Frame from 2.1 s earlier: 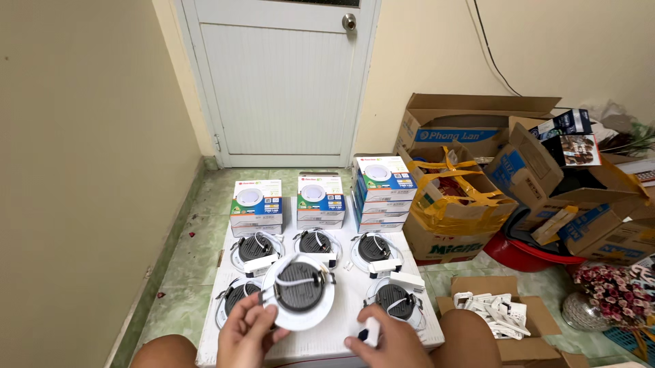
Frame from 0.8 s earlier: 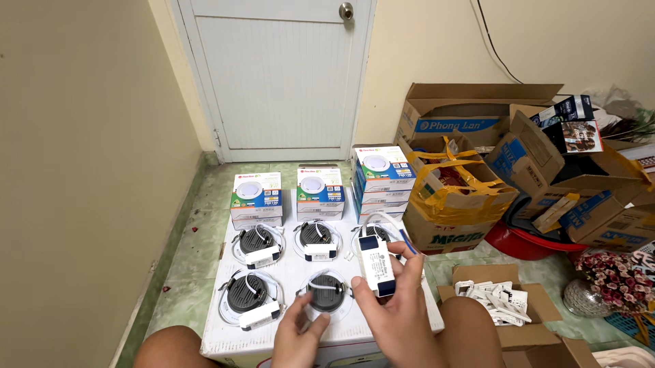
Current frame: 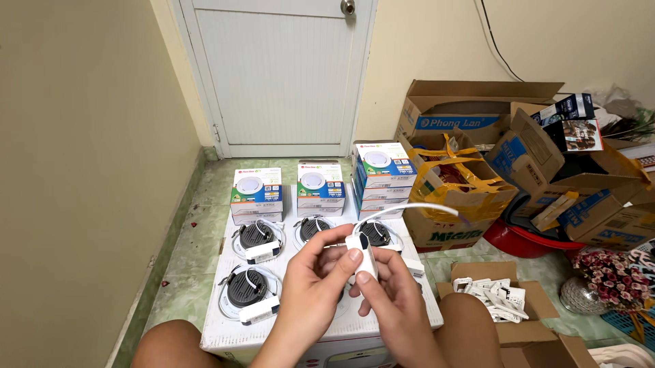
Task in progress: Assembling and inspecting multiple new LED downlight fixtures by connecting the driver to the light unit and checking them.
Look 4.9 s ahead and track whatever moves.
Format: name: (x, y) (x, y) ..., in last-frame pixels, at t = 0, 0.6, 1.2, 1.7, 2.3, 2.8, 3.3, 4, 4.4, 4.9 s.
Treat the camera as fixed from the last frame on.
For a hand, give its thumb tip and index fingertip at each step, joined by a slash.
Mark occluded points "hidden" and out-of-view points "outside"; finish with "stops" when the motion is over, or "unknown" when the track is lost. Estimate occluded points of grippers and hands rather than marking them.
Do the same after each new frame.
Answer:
white LED driver with blue ends and cable: (361, 258) (372, 260) (379, 259) (379, 257) (379, 262) (372, 258) stops
left hand: (356, 254)/(352, 230) (356, 248)/(362, 226) (368, 256)/(367, 238) (366, 251)/(367, 228) (362, 250)/(371, 228) (360, 251)/(359, 227) (357, 248)/(369, 229) (361, 254)/(357, 223) (363, 253)/(363, 226) (364, 254)/(366, 231)
right hand: (361, 274)/(361, 254) (386, 265)/(362, 258) (357, 282)/(383, 250) (375, 276)/(378, 262) (391, 274)/(366, 252) (391, 267)/(360, 260) (392, 264)/(357, 266) (381, 275)/(366, 260) (394, 270)/(358, 267) (384, 274)/(367, 256)

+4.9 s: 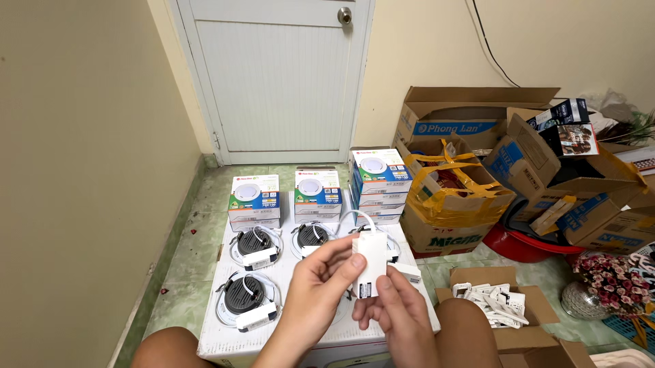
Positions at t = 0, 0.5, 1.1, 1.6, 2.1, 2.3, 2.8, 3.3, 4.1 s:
white LED driver with blue ends and cable: (370, 265) (368, 262) (366, 266) (362, 280) (364, 286) (357, 278) (372, 271) (400, 291) (418, 343)
left hand: (360, 259)/(362, 236) (358, 259)/(361, 232) (356, 262)/(349, 229) (355, 262)/(349, 249) (347, 259)/(344, 275) (350, 266)/(346, 246) (359, 282)/(363, 256) (334, 292)/(313, 256) (341, 313)/(324, 266)
right hand: (381, 279)/(364, 261) (377, 282)/(367, 267) (385, 277)/(353, 283) (374, 273)/(368, 255) (386, 264)/(362, 267) (365, 281)/(370, 259) (371, 288)/(376, 260) (395, 295)/(395, 285) (402, 345)/(411, 326)

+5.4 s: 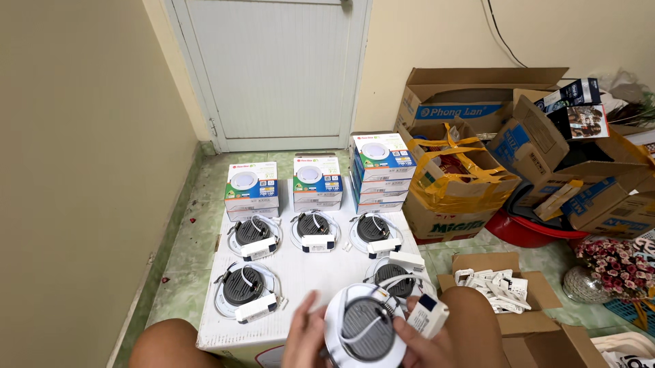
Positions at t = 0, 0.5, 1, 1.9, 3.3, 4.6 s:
round white LED downlight with dark ribbed back: (365, 328) (340, 312) (350, 311) (368, 327) (367, 329) (381, 324)
white LED driver with blue ends and cable: (426, 319) (450, 334) (421, 338) (429, 319) (408, 334) (406, 298)
left hand: (330, 318)/(323, 292) (309, 320)/(308, 298) (320, 316)/(319, 295) (332, 328)/(330, 294) (361, 334)/(327, 294) (351, 325)/(339, 297)
right hand: (395, 318)/(406, 314) (437, 315)/(435, 318) (413, 324)/(398, 329) (415, 313)/(413, 289) (402, 334)/(395, 302) (415, 301)/(408, 290)

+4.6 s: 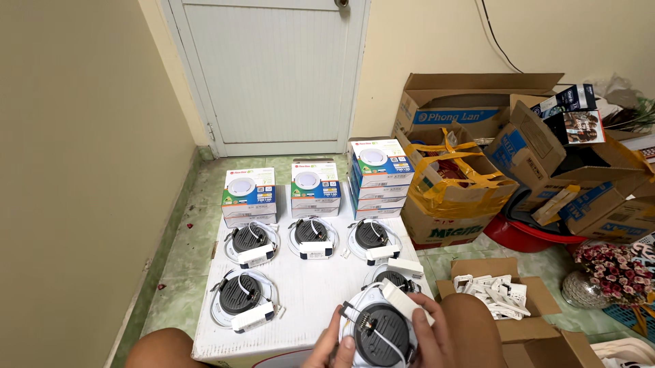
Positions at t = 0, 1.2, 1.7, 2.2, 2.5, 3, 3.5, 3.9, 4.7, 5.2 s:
round white LED downlight with dark ribbed back: (381, 331) hidden hidden (378, 311) (364, 323) (393, 303) (383, 300) (382, 309) (361, 261) (346, 270)
white LED driver with blue ends and cable: (406, 305) hidden hidden (369, 274) (356, 288) (405, 266) (397, 266) (378, 276) (338, 260) (316, 276)
white and blue downlight product box: (314, 182) (310, 183) (305, 206) (311, 325) (299, 331) (313, 325) (320, 328) (323, 329) (353, 302) (336, 298)
left hand: (351, 333)/(338, 303) (310, 174)/(284, 175) (301, 197)/(297, 168) (338, 298)/(340, 308) (341, 295)/(334, 309) (351, 269)/(358, 281) (358, 265)/(358, 276) (350, 262)/(362, 273) (343, 279)/(344, 250) (322, 290)/(320, 261)

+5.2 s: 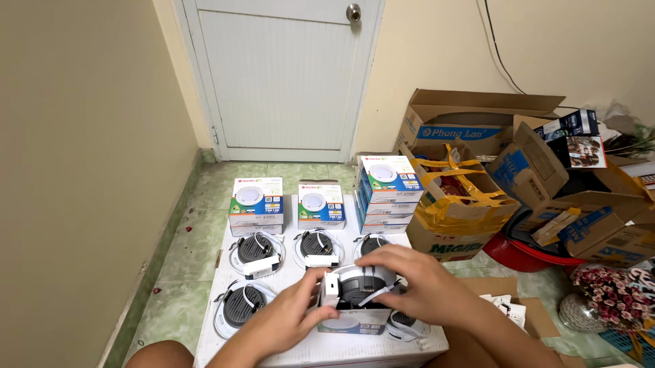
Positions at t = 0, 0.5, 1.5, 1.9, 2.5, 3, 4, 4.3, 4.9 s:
round white LED downlight with dark ribbed back: (361, 286) (359, 297) (351, 299) (353, 299) (349, 304) (349, 304) (336, 319) (334, 306) (343, 297)
white LED driver with blue ends and cable: (330, 290) (328, 297) (321, 299) (323, 300) (321, 310) (319, 295) (307, 322) (306, 311) hidden
white and blue downlight product box: (353, 316) (353, 322) (347, 322) (348, 322) (346, 321) (346, 316) (338, 322) (337, 315) (344, 311)
small white wire connector: hidden hidden hidden hidden hidden hidden hidden (351, 268) (377, 265)
left hand: (336, 306)/(333, 275) (331, 318)/(332, 283) (326, 319)/(324, 288) (327, 319)/(327, 286) (327, 319)/(322, 304) (316, 327)/(326, 303) (308, 332)/(302, 302) (308, 323)/(303, 291) (320, 316)/(311, 278)
right hand: (373, 295)/(358, 263) (368, 309)/(354, 269) (375, 307)/(368, 289) (369, 304)/(360, 277) (366, 311)/(352, 286) (360, 315)/(349, 290) (353, 271)/(353, 260) (348, 270)/(350, 261) (373, 276)/(379, 254)

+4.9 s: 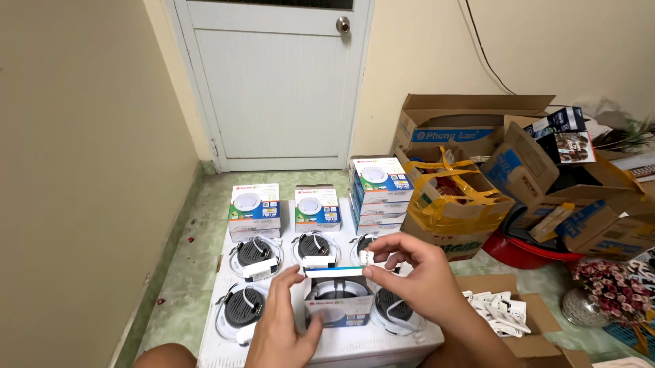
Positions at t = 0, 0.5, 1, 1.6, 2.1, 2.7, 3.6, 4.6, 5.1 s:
white and blue downlight product box: (339, 305) (358, 328) stops
small white wire connector: (366, 258) (360, 275) (359, 271) (360, 274) (361, 274) (364, 274) (366, 276) (365, 281) (363, 282)
left hand: (317, 311)/(306, 275) (351, 283)/(354, 262) (354, 283)/(352, 260) (359, 287)/(359, 266) (358, 288)/(357, 264) (361, 289)/(358, 263) (361, 290)/(357, 267) (363, 290)/(359, 272) (368, 295)/(360, 274)
right hand: (364, 270)/(369, 249) (357, 289)/(363, 265) (363, 283)/(360, 265) (367, 277)/(360, 275) (369, 284)/(364, 271) (369, 283)/(366, 276) (372, 284)/(368, 275) (365, 294)/(370, 271) (364, 295)/(366, 273)

